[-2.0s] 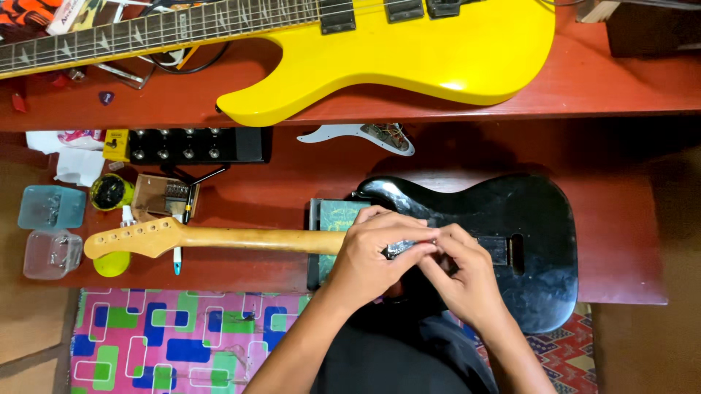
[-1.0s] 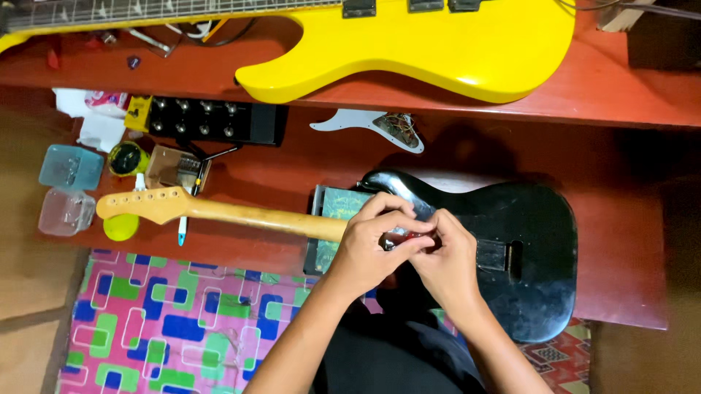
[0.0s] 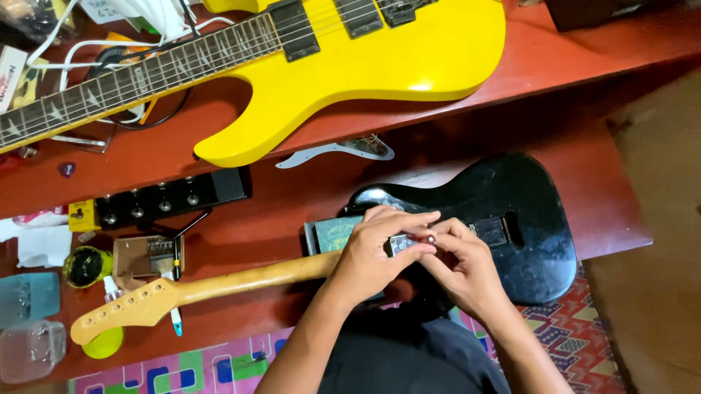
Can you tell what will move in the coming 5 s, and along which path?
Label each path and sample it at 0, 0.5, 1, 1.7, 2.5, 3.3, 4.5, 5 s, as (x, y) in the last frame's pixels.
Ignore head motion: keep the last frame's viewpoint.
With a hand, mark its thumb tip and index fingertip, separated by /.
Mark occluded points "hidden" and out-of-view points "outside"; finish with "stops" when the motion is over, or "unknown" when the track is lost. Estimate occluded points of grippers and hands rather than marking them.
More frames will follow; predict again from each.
red-handled screwdriver: (428, 240) (418, 241) (418, 244) (433, 247) (423, 248) (425, 251) (426, 252) (412, 250)
left hand: (433, 250)/(437, 218) (424, 247)/(426, 230) (433, 247)/(429, 232) (434, 251)/(420, 234) (427, 270)/(428, 240) (427, 259)/(435, 247) (430, 262)/(432, 249) (417, 262)/(424, 257)
right hand: (418, 250)/(422, 255) (408, 251)/(419, 252) (413, 251)/(427, 247) (440, 268)/(441, 223) (427, 258)/(438, 248) (431, 254)/(439, 245) (429, 255)/(440, 253) (417, 260)/(429, 246)

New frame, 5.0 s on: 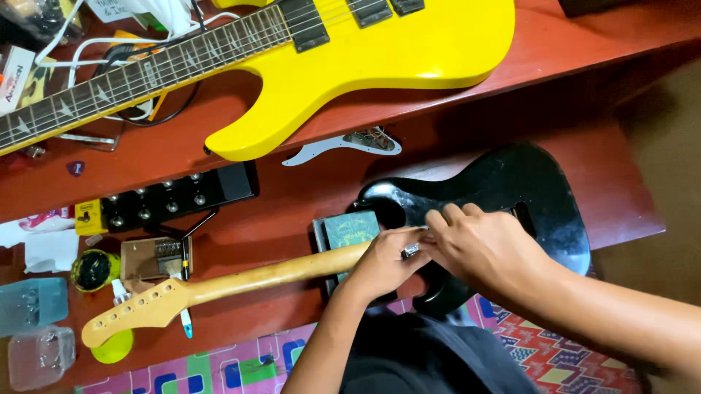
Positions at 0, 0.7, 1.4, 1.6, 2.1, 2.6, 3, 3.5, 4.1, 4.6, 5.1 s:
red-handled screwdriver: (425, 240) (436, 244) (445, 230) (438, 237) (191, 331) outside outside (14, 382) (3, 381) outside outside
left hand: (431, 251)/(437, 246) (442, 258)/(445, 246) (439, 242)/(449, 225) (440, 246)/(447, 228) (179, 343)/(207, 315) outside outside (13, 390)/(22, 383) (0, 388)/(11, 384) outside outside
right hand: (430, 249)/(442, 235) (445, 243)/(456, 230) (432, 241)/(468, 228) (425, 247)/(447, 227) (192, 321)/(217, 320) (59, 371)/(62, 369) (78, 351)/(85, 350) (61, 337)/(57, 342) (70, 281)/(76, 279) (87, 275)/(97, 273) (30, 356)/(40, 351)

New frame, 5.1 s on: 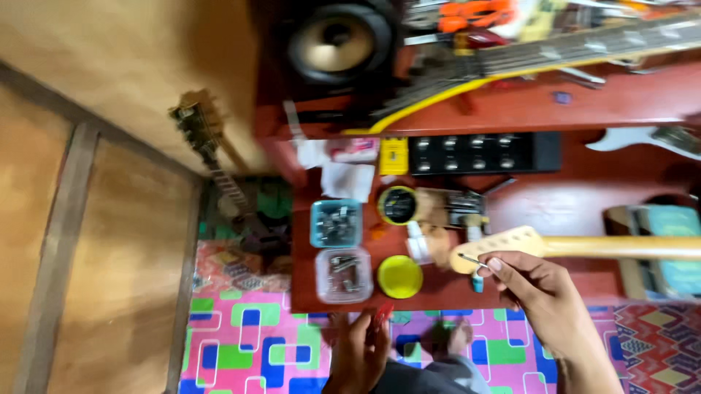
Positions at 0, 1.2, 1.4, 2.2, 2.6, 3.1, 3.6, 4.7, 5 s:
red-handled screwdriver: (382, 316) outside outside outside outside outside outside outside outside
long metal screw: (473, 260) outside outside outside outside outside outside outside outside
left hand: (384, 325)/(390, 318) outside outside outside outside outside outside outside outside
right hand: (494, 264)/(479, 264) outside outside outside outside outside outside outside outside

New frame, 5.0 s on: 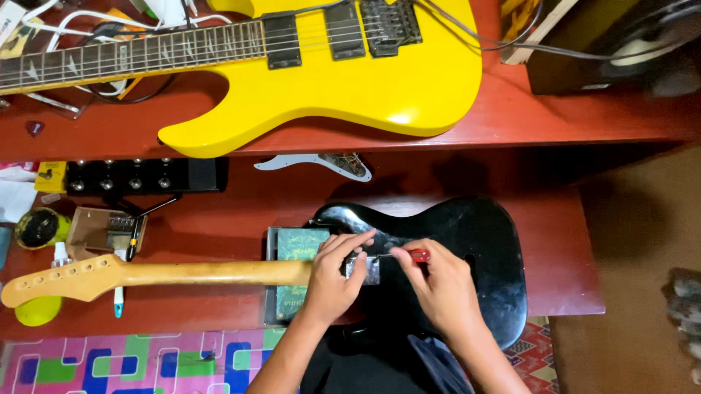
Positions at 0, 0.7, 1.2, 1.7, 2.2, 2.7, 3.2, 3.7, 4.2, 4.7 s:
red-handled screwdriver: (405, 255) (404, 241) (392, 240) (393, 236) (400, 235) (409, 239) (411, 250) (395, 243) (386, 243) (391, 248)
left hand: (363, 254)/(375, 232) (415, 244)/(418, 228) (408, 245)/(401, 233) (400, 240)/(407, 224) (404, 244)/(413, 212) (413, 262)/(412, 237) (413, 264)/(413, 243) (402, 263)/(401, 235) (399, 255)/(401, 251) (403, 252)/(407, 240)
right hand: (396, 254)/(401, 258) (404, 249)/(408, 250) (397, 246)/(397, 237) (390, 247)/(399, 241) (392, 251)/(414, 218) (409, 251)/(432, 247) (416, 264)/(434, 261) (409, 251)/(418, 246) (403, 247)/(410, 242) (400, 255)/(409, 233)

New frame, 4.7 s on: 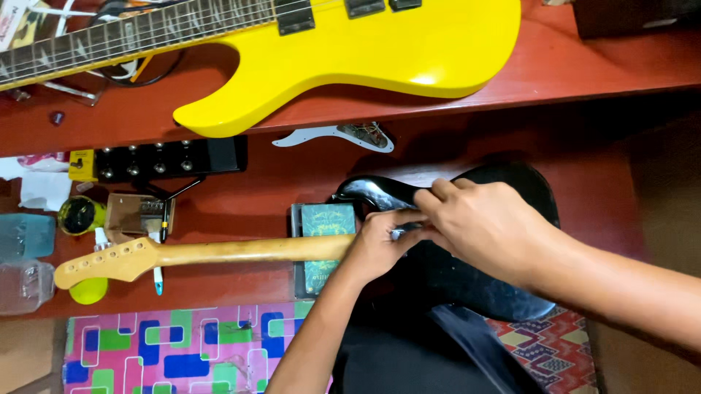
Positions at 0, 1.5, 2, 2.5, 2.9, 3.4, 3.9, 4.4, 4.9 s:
left hand: (430, 231)/(434, 218) (430, 228)/(438, 223) (425, 234)/(434, 232) (424, 242)/(429, 235) (426, 233)/(431, 221) (425, 227)/(430, 223) (426, 229)/(429, 222) (420, 227)/(423, 220) (419, 233)/(425, 238)
right hand: (427, 234)/(435, 211) (460, 244)/(442, 226) (433, 233)/(431, 230) (422, 228)/(434, 219) (428, 227)/(436, 219) (426, 223)/(437, 217) (426, 220)/(442, 213) (418, 228)/(428, 209) (427, 230)/(430, 216)

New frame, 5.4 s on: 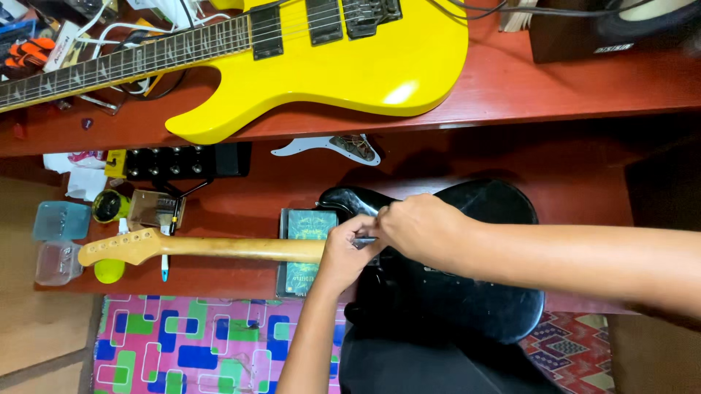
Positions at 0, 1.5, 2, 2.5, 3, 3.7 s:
red-handled screwdriver: (370, 239) (372, 246) (385, 230) (384, 238) (380, 243) (272, 198)
left hand: (389, 239)/(390, 229) (365, 254)/(371, 256) (372, 235)/(389, 238) (386, 247)/(391, 231) (393, 251)/(398, 243) (272, 204)/(273, 201)
right hand: (392, 227)/(400, 232) (401, 255)/(394, 250) (385, 237)/(413, 240) (402, 238)/(411, 237) (392, 247)/(408, 242) (320, 334)/(323, 281)

